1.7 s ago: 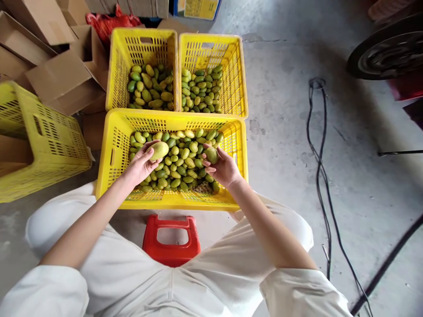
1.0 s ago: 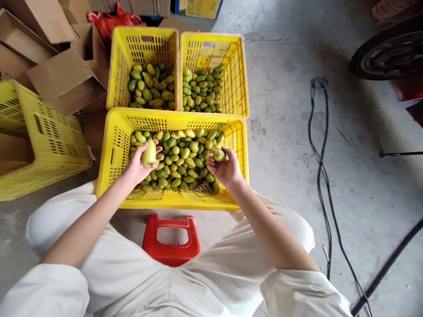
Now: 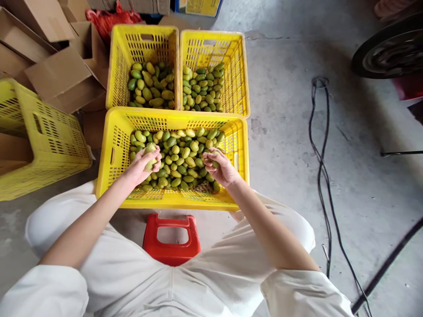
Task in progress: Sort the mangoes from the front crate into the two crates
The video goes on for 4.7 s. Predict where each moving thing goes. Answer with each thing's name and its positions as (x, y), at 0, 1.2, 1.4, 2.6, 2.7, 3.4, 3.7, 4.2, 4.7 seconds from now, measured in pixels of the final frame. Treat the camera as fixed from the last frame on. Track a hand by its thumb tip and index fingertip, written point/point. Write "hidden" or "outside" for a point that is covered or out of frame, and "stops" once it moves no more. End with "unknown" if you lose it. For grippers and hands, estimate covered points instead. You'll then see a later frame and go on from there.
small olive-green mango: (215, 159) (210, 158) (206, 159) (209, 156) (208, 157) (210, 161) (207, 158) (213, 159) (206, 159)
left hand: (162, 150)/(158, 150) (155, 144)/(156, 146) (156, 143)/(150, 149) (155, 142)/(154, 145) (149, 138)/(154, 144) (144, 138)/(149, 145) (154, 142)/(155, 147) (151, 143)/(159, 139) (160, 154)/(155, 147)
right hand: (206, 155)/(212, 151) (211, 153)/(209, 147) (206, 153)/(208, 149) (208, 152)/(204, 146) (210, 149)/(203, 146) (204, 157)/(206, 151) (206, 155)/(202, 145) (212, 146)/(210, 153) (209, 152)/(206, 150)

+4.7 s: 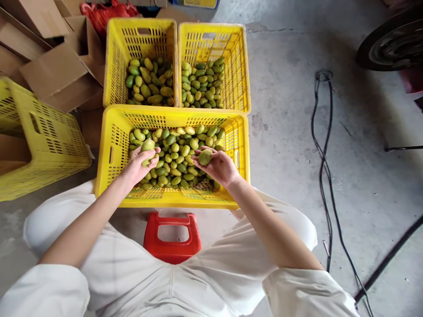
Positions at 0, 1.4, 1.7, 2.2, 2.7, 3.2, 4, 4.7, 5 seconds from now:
large pale yellow-green mango: (147, 150) (146, 150) (145, 154) (153, 149) (149, 154) (146, 150) (141, 148) (128, 136) (126, 138)
small olive-green mango: (206, 157) (215, 154) (209, 153) (219, 153) (214, 155) (212, 153) (218, 152) (212, 151) (216, 151)
left hand: (158, 152)/(153, 146) (157, 147)/(151, 143) (146, 133)/(152, 144) (153, 142)/(152, 140) (147, 134)/(156, 144) (143, 132)/(151, 142) (140, 131)/(145, 136) (117, 118)/(126, 126) (121, 122)/(130, 125)
right hand: (208, 150)/(205, 148) (206, 150)/(211, 145) (213, 145)/(207, 139) (223, 136)/(214, 150) (206, 150)/(209, 150) (213, 144)/(212, 146) (218, 136)/(216, 149) (213, 140)/(213, 146) (215, 141)/(216, 146)

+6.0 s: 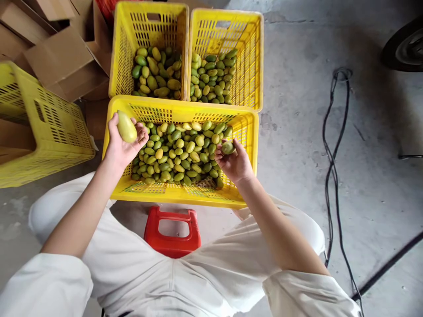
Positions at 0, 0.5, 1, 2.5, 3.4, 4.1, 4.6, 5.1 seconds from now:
large pale yellow-green mango: (126, 127) (139, 127) (142, 123) (141, 124) (129, 123) (114, 123) (130, 124) (127, 116)
small olive-green mango: (227, 148) (219, 148) (232, 150) (244, 140) (251, 139) (258, 140) (249, 144) (242, 136)
left hand: (116, 110)/(130, 120) (132, 116)/(142, 120) (140, 120)/(138, 120) (135, 117)/(138, 117) (124, 112)/(125, 104) (94, 100)/(120, 111) (119, 104)/(130, 109) (121, 109)/(123, 113)
right hand: (229, 136)/(227, 142) (221, 143)/(219, 137) (238, 133)/(227, 150) (250, 125)/(237, 130) (254, 131)/(254, 129) (270, 123)/(250, 135) (252, 130)/(251, 132) (248, 129)/(237, 129)

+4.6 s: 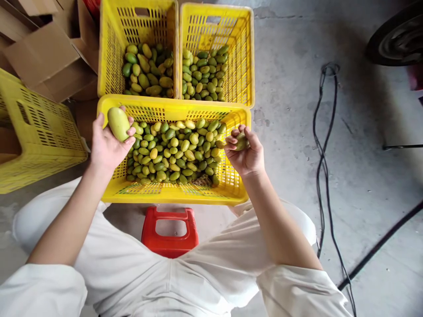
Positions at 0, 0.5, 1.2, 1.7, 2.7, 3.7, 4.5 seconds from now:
large pale yellow-green mango: (119, 124) (116, 116) (112, 127) (126, 125) (119, 134) (116, 128) (123, 130)
small olive-green mango: (241, 141) (233, 133) (239, 142) (230, 138) (240, 137) (242, 135) (231, 138)
left hand: (105, 104)/(118, 109) (108, 109)/(111, 114) (108, 106)/(117, 115) (117, 107)/(125, 115) (113, 108)/(121, 119) (112, 108)/(121, 120) (114, 112)/(122, 116)
right hand: (244, 126)/(243, 129) (239, 126)/(229, 127) (238, 126)/(238, 135) (227, 132)/(233, 125) (244, 121)/(238, 131) (250, 119)/(238, 130) (234, 132)/(237, 126)

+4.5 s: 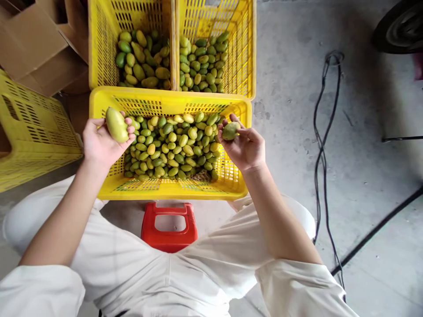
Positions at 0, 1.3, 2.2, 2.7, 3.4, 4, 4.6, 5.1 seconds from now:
large pale yellow-green mango: (117, 125) (126, 127) (137, 137) (113, 104) (119, 54) stops
small olive-green mango: (231, 131) (212, 158) hidden hidden hidden hidden hidden hidden
large bright green mango: hidden hidden hidden hidden hidden (166, 170) (161, 179) (158, 177)
left hand: (104, 105)/(114, 109) (116, 115)/(120, 115) (127, 125)/(128, 126) (108, 88)/(113, 84) (179, 161)/(184, 157) (169, 171)/(169, 169) (162, 175)/(160, 172) (162, 176)/(157, 172)
right hand: (234, 125)/(237, 118) (212, 153)/(212, 154) (193, 177)/(192, 180) (192, 180)/(190, 184) (192, 180)/(190, 184) (191, 179)/(190, 183) (207, 131)/(213, 129) (202, 130)/(208, 128)

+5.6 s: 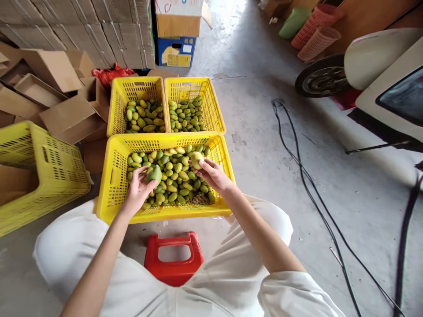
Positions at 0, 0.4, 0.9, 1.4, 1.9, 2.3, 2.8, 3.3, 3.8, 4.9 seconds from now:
large bright green mango: (154, 174) (147, 174) (149, 172) (147, 170) (147, 172) (150, 174) (149, 172) (146, 170) (147, 171) (138, 175)
small yellow mango: (197, 160) (199, 167) (198, 167) (197, 168) (202, 166) (204, 170) (202, 167) (204, 169) (203, 167) (196, 166)
left hand: (156, 180)/(148, 171) (148, 166)/(149, 168) (146, 163)/(153, 163) (147, 161)/(146, 166) (155, 169)/(152, 168) (157, 170)/(152, 171) (150, 166)/(151, 165) (143, 161)/(149, 164) (158, 176)/(150, 170) (137, 159)/(141, 170)
right hand: (199, 161)/(195, 160) (202, 158)/(196, 163) (198, 158)/(194, 163) (196, 162)/(198, 164) (197, 166)/(202, 161) (201, 157)/(202, 167) (200, 157)/(199, 161) (202, 158)/(204, 164) (203, 158)/(198, 159) (198, 160)/(198, 163)

